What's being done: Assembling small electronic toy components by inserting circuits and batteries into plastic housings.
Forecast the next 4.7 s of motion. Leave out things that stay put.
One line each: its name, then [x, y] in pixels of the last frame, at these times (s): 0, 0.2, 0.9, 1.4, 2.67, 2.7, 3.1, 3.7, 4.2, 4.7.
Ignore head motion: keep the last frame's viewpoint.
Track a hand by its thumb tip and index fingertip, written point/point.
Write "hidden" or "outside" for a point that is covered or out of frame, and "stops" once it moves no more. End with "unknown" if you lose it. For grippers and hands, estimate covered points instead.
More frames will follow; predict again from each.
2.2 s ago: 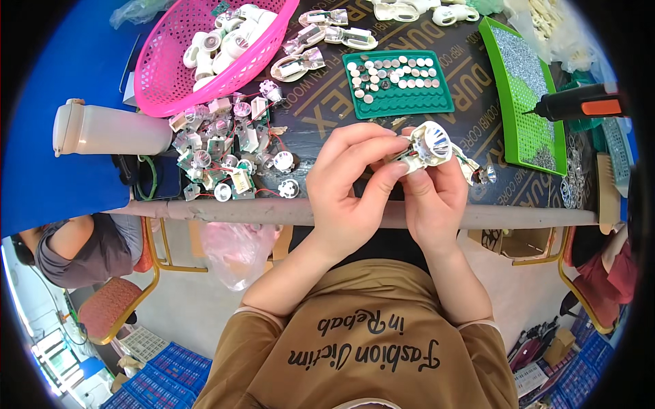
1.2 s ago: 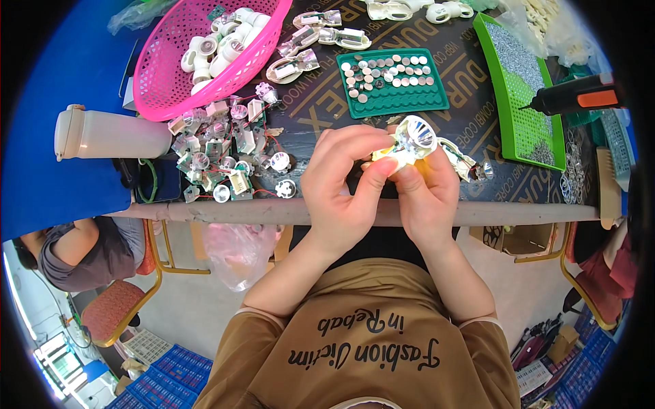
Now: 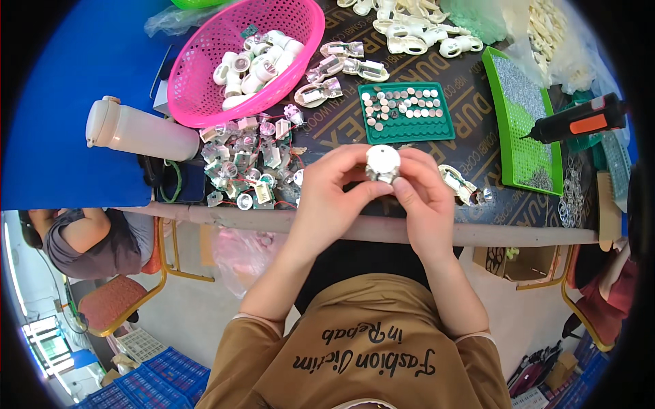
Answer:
white flashlight assembly with reflector: [383, 166] [353, 133] [335, 110] stops
white flashlight assembly with reflector: [460, 185] [454, 190] [435, 206] [414, 195] [401, 187] [401, 187] [397, 183] [395, 188] stops
left hand: [385, 186]/[381, 150] [351, 152]/[346, 134] [420, 185]/[424, 162] [420, 207]/[423, 184] [404, 188]/[404, 183] [404, 187]/[404, 183] [404, 191]/[398, 169] [404, 206]/[398, 170] [403, 209]/[396, 174] [401, 193]/[398, 172]
right hand: [397, 183]/[394, 159] [419, 193]/[418, 160] [450, 209]/[450, 171] [462, 178]/[460, 170] [443, 184]/[444, 171] [443, 185]/[443, 173] [434, 190]/[440, 184] [431, 193]/[435, 184] [432, 184]/[437, 180] [425, 190]/[427, 182]

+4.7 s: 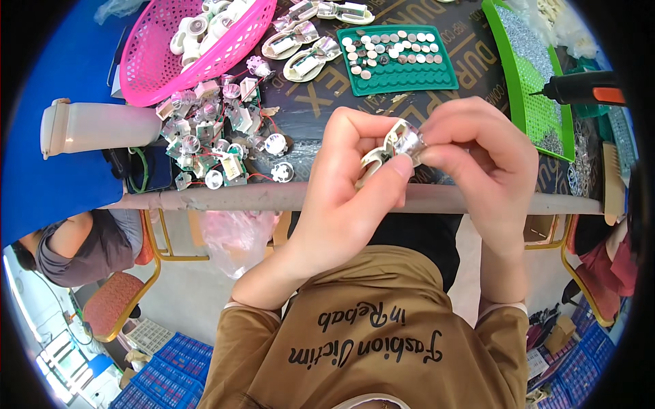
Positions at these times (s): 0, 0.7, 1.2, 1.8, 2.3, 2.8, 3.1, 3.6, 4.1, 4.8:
white flashlight assembly with reflector: [392, 151] [395, 164] [397, 230] [368, 153] [364, 143] [380, 123] [378, 124] [373, 112] [382, 112] [362, 112]
silver button battery: hidden hidden hidden [430, 61] [436, 76] [397, 142] [393, 143] hidden hidden hidden
silver button battery: hidden hidden hidden hidden hidden hidden hidden [424, 60] [423, 100] hidden
left hand: [402, 156]/[395, 129] [410, 176]/[393, 147] [390, 223]/[400, 173] [340, 144]/[358, 93] [349, 136]/[365, 81] [372, 139]/[368, 86] [376, 144]/[367, 84] [350, 116]/[364, 77] [366, 131]/[367, 77] [351, 122]/[348, 84]
right hand: [432, 152]/[435, 142] [428, 166]/[454, 139] [424, 217]/[445, 171] [447, 61]/[447, 56] [447, 84]/[449, 77] [416, 156]/[417, 137] [413, 160]/[408, 142] [439, 58]/[442, 56] [440, 97]/[442, 87] [407, 136]/[406, 90]

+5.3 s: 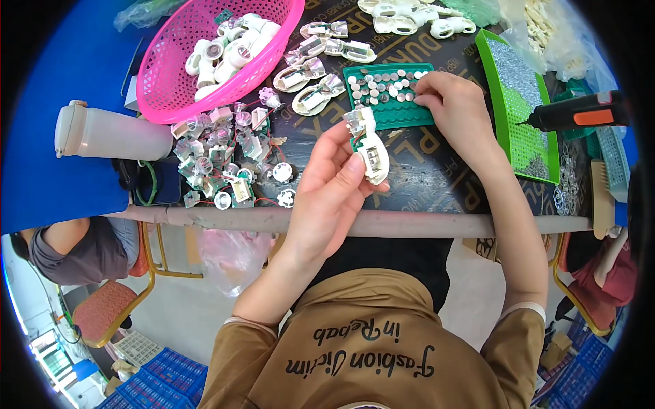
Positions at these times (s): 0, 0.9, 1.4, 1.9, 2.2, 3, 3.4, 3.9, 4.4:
white flashlight assembly with reflector: [368, 145] [391, 155] [386, 156] [395, 158] [399, 152] [423, 158] [416, 159] [407, 155] [403, 152]
silver button battery: [411, 98] [412, 172] [403, 178] hidden hidden hidden hidden hidden hidden
left hand: [356, 156]/[360, 122] [388, 190]/[374, 128] [388, 185]/[376, 135] [383, 191]/[374, 135] [394, 191]/[370, 126] [400, 178]/[394, 150] [390, 175]/[390, 151] [383, 169]/[382, 148] [381, 167]/[381, 147]
right hand: [423, 96]/[425, 92] [432, 179]/[430, 174] [419, 182]/[421, 171] [401, 187]/[395, 128] [415, 175]/[390, 140] [418, 179]/[402, 149] [408, 185]/[405, 134] [400, 176]/[395, 143] [398, 172]/[391, 150]

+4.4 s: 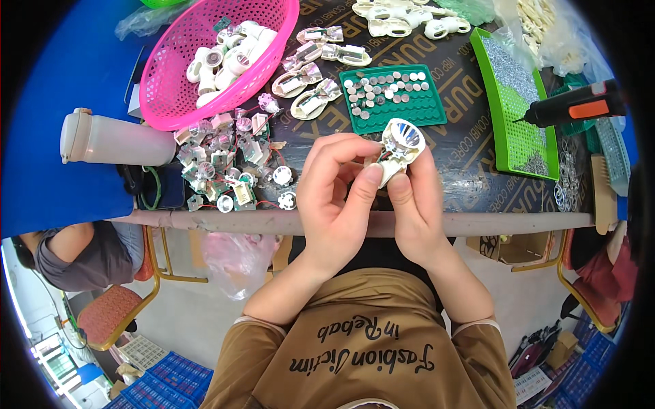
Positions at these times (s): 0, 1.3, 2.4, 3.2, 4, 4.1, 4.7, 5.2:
white flashlight assembly with reflector: [396, 152] [329, 128] [358, 80] stops
teal tray of button batteries: [392, 98] [402, 104] [445, 149] [456, 141] [451, 124] stops
white plastic housing shell: hidden hidden hidden hidden [399, 175] [405, 175] [388, 207] [359, 271]
left hand: [376, 168]/[375, 148] [316, 129]/[312, 113] [387, 185]/[387, 176] [431, 171]/[429, 122] [370, 195]/[372, 168] [368, 194]/[370, 170] [381, 224]/[377, 180] [356, 269]/[372, 222]
right hand: [393, 172]/[386, 151] [445, 140]/[438, 131] [438, 33]/[414, 11] [440, 36]/[427, 25] [406, 184]/[407, 166] [411, 185]/[413, 167] [398, 231]/[421, 207] [379, 229]/[371, 220]

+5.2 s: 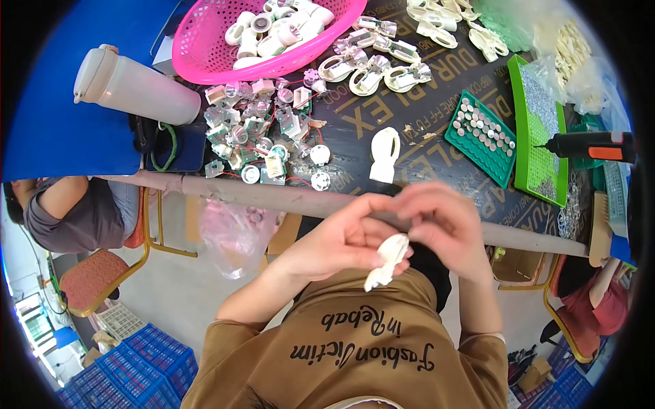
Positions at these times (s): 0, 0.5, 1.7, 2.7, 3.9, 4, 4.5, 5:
white plastic housing shell: [387, 261] [380, 308] [456, 186] [446, 192] [459, 185] stops
white plastic housing shell: [385, 154] [385, 154] [385, 154] [385, 154] [416, 167] [413, 232] [402, 330] [392, 258]
circuit module with wired reflector: [274, 167] hidden [471, 185] [442, 185] [457, 186] [456, 185] [456, 185] hidden
circuit module with wired reflector: hidden hidden [274, 174] [274, 174] [274, 174] [274, 174] [332, 153] [417, 128]
left hand: [386, 259]/[403, 214] [370, 328]/[408, 301] [443, 221]/[436, 154] [435, 225]/[419, 158] [399, 188]/[413, 154] [400, 241]/[420, 214] [405, 335]/[427, 331] [399, 241]/[425, 243]
right hand: [410, 222]/[407, 212] [282, 177]/[278, 168] [460, 202]/[481, 182] [440, 222]/[451, 187] [465, 201]/[473, 187] [454, 197]/[462, 187] [276, 197]/[270, 189] [419, 135]/[402, 104]

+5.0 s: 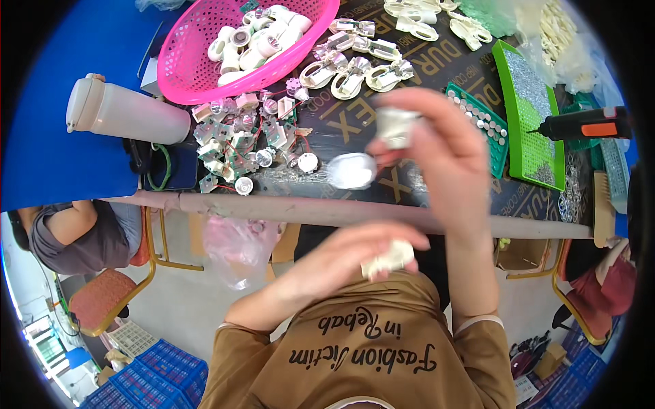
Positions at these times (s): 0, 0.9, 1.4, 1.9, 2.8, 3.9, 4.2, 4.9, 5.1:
white plastic housing shell: [388, 260] [429, 180] [426, 192] [429, 194] [435, 200] [424, 207] [424, 207] [428, 222] [401, 187]
circuit module with wired reflector: [397, 127] [451, 172] [433, 180] [440, 181] [451, 182] [421, 196] [421, 203] [424, 218] [394, 195]
left hand: [392, 242]/[421, 241] [421, 203]/[414, 146] [423, 220]/[415, 165] [424, 222]/[417, 168] [425, 229]/[421, 170] [419, 230]/[415, 180] [418, 225]/[418, 181] [416, 199]/[435, 214] [389, 176]/[421, 185]
right hand: [400, 133]/[379, 104] [453, 185]/[472, 159] [441, 203]/[456, 177] unknown

